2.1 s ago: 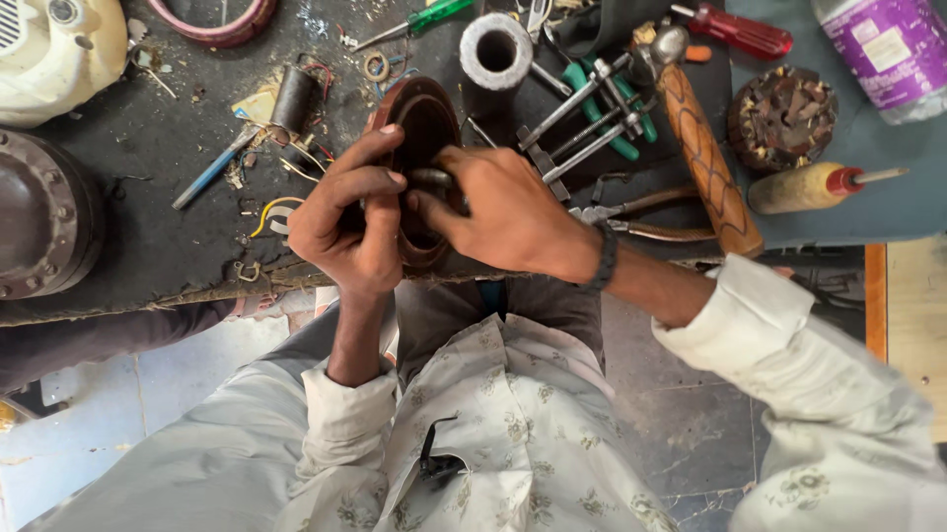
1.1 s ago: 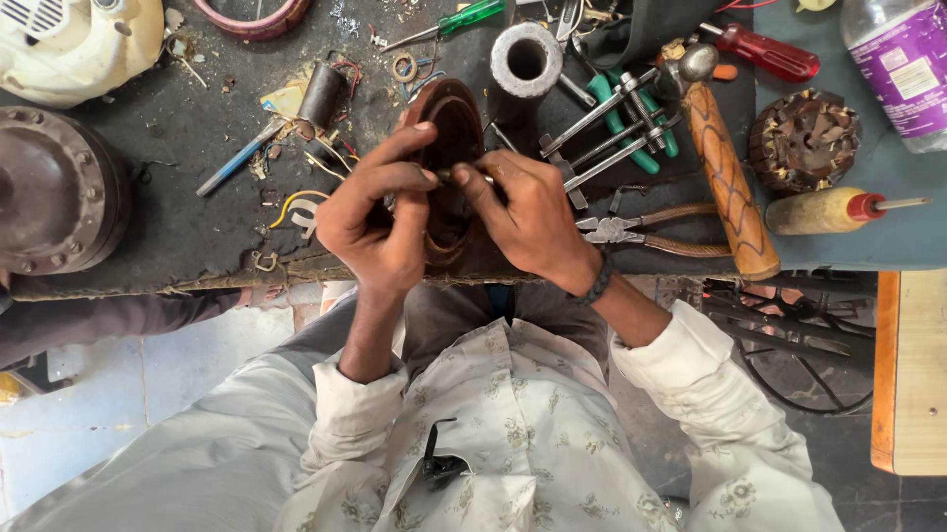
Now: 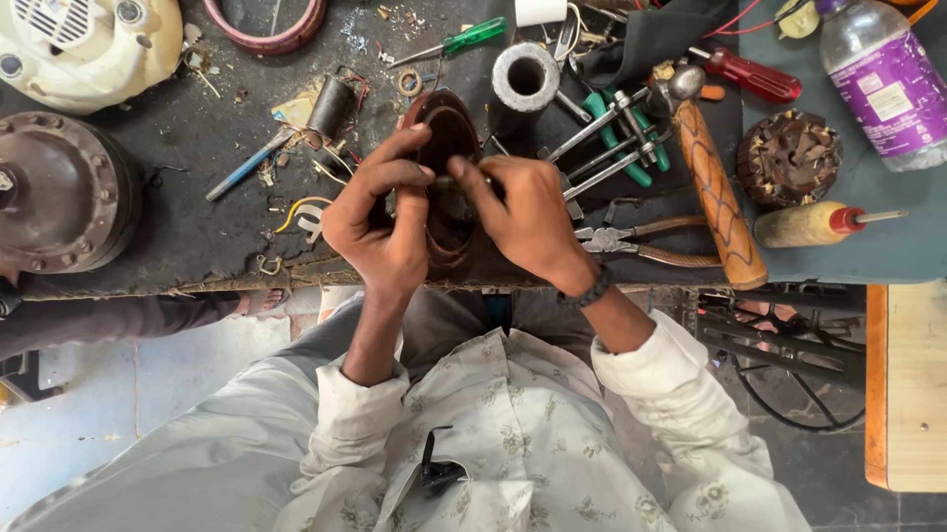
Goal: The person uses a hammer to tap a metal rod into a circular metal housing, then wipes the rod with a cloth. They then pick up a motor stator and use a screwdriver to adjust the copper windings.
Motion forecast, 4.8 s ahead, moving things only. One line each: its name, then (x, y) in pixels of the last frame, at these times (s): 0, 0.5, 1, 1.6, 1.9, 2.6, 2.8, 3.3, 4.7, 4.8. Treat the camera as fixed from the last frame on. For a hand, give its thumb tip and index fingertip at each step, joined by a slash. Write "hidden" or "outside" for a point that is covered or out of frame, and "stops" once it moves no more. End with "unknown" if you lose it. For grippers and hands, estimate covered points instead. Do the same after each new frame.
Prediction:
left hand: (408, 180)/(419, 174) (410, 176)/(418, 167) (407, 174)/(413, 168) (407, 172)/(415, 159) (407, 163)/(418, 153) (430, 168)/(445, 157) (430, 163)/(442, 152) (445, 174)/(460, 156) (421, 173)/(434, 163) (423, 176)/(437, 160)
right hand: (456, 173)/(471, 177) (460, 194)/(453, 161) (465, 182)/(469, 158) (458, 194)/(461, 159) (465, 191)/(464, 160) (471, 148)/(485, 178) (460, 169)/(475, 170) (463, 169)/(467, 166) (453, 179)/(458, 164) (452, 160)/(457, 162)

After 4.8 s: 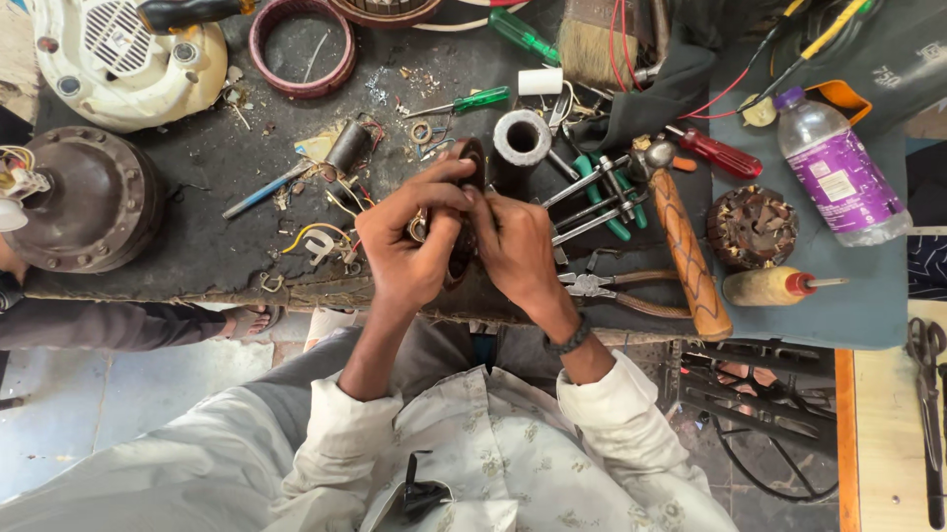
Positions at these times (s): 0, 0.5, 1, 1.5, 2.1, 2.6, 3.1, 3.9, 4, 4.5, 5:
short metal rod: (477, 221) (478, 222) (470, 214) (471, 206) (470, 204) (471, 208) (469, 213) (461, 211) stops
left hand: (446, 209)/(460, 197) (446, 206)/(457, 198) (426, 199)/(439, 189) (422, 196)/(431, 186) (423, 193)/(429, 185) (426, 198)/(432, 188) (426, 200)/(432, 190) (416, 202)/(422, 192) stops
right hand: (469, 200)/(473, 203) (465, 215)/(471, 202) (463, 212)/(472, 195) (453, 213)/(464, 180) (455, 210)/(467, 173) (456, 215)/(463, 179) (454, 218)/(459, 185) (453, 199)/(468, 205) (462, 203)/(479, 217) (470, 216)/(469, 205) (481, 221)/(464, 203)

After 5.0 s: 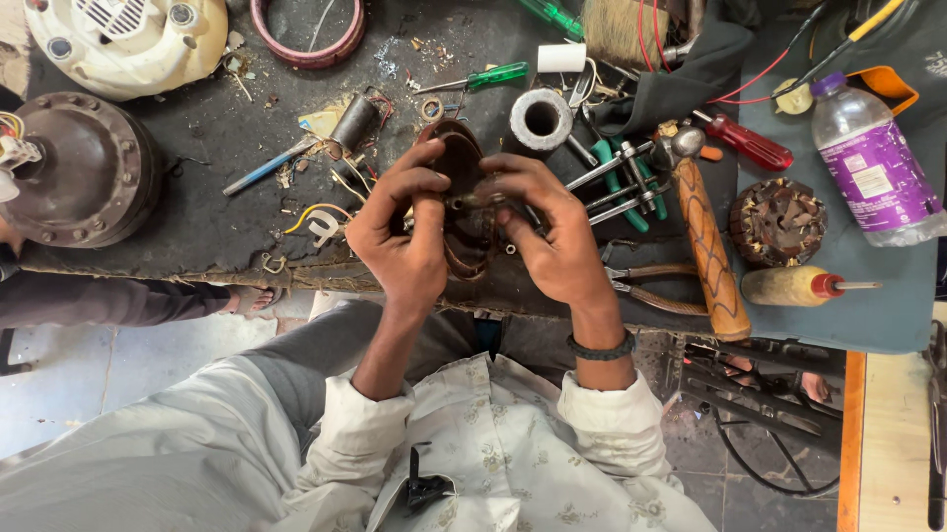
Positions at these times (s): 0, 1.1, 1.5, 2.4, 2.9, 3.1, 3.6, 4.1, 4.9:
short metal rod: (471, 201) (479, 195) (482, 198) (480, 198) (479, 200) (472, 202) (455, 208) (441, 214) (470, 211)
left hand: (428, 189)/(437, 178) (443, 192)/(450, 179) (445, 193)/(455, 182) (445, 195)/(455, 182) (450, 193)/(463, 182) (456, 195)/(464, 185) (416, 199)/(417, 175) (405, 224)/(413, 203) (434, 217)/(442, 205)
right hand: (495, 210)/(479, 190) (491, 209)/(493, 184) (493, 210)/(492, 195) (487, 207)/(493, 181) (480, 214)/(483, 188) (487, 203)/(487, 188) (470, 206)/(466, 184) (438, 220)/(440, 197) (480, 227)/(481, 199)

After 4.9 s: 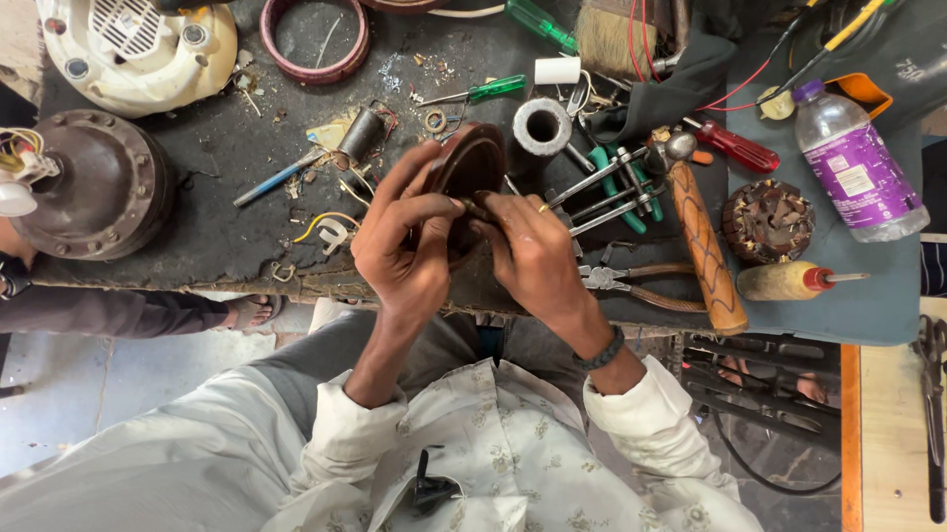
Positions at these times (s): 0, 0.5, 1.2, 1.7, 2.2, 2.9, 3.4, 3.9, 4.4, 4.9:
brown circular metal housing: (459, 198) (471, 190) (470, 184) stops
left hand: (439, 213)/(448, 200) (468, 198)/(461, 176) (451, 181)/(448, 161) (456, 179)/(458, 163) (455, 183)/(462, 168) (457, 180)/(464, 166) (459, 180)/(467, 166) (451, 181)/(460, 163) (452, 180)/(459, 165) (467, 187)/(472, 170)
right hand: (483, 224)/(484, 196) (473, 197)/(476, 192) (482, 209)/(485, 184) (481, 205)/(486, 185) (485, 210)/(490, 182) (483, 215)/(491, 180) (482, 205)/(487, 182) (494, 213)/(489, 183) (496, 216)/(485, 187) (472, 187)/(475, 189)

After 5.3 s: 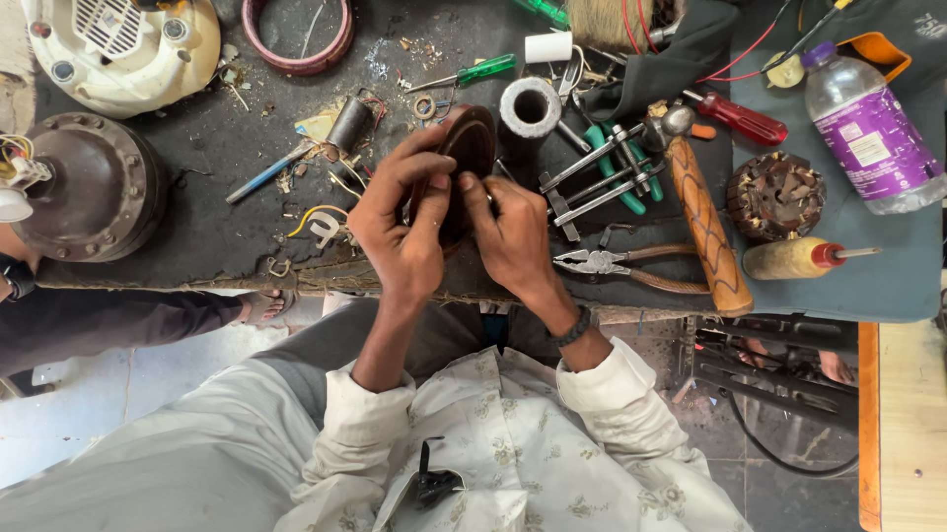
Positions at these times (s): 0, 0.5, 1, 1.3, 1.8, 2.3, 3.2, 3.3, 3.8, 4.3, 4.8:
right hand: (465, 184)/(467, 182) (468, 184)/(474, 190) (464, 197)/(471, 182) (459, 190)/(463, 182) (467, 200)/(470, 178) (463, 198)/(466, 176) (478, 183)/(484, 200) (475, 191)/(481, 189) (463, 197)/(488, 173) (464, 184)/(478, 186) (468, 187)/(477, 179)

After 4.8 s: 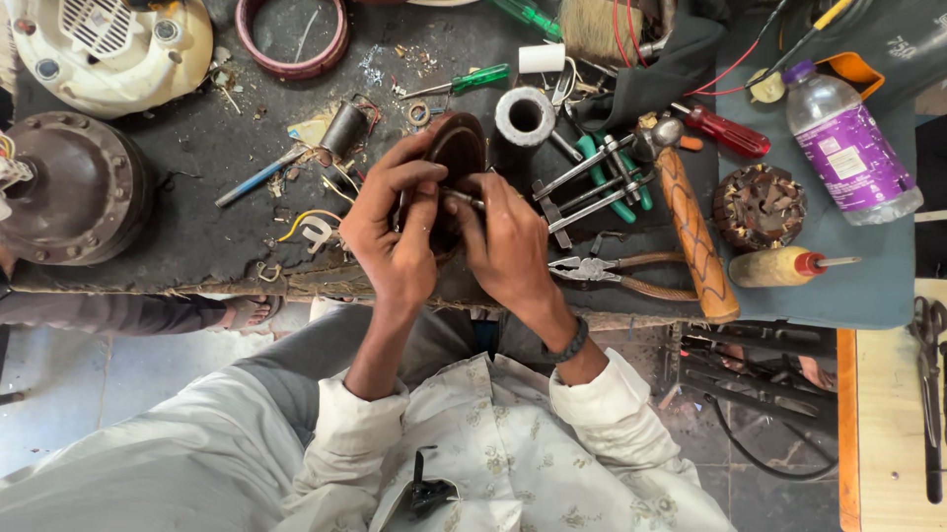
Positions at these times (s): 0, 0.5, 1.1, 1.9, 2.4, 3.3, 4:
right hand: (461, 196)/(470, 187) (453, 186)/(467, 187) (451, 180)/(464, 189) (456, 182)/(468, 198) (448, 201)/(463, 187) (451, 192)/(476, 157) (460, 208)/(481, 163)

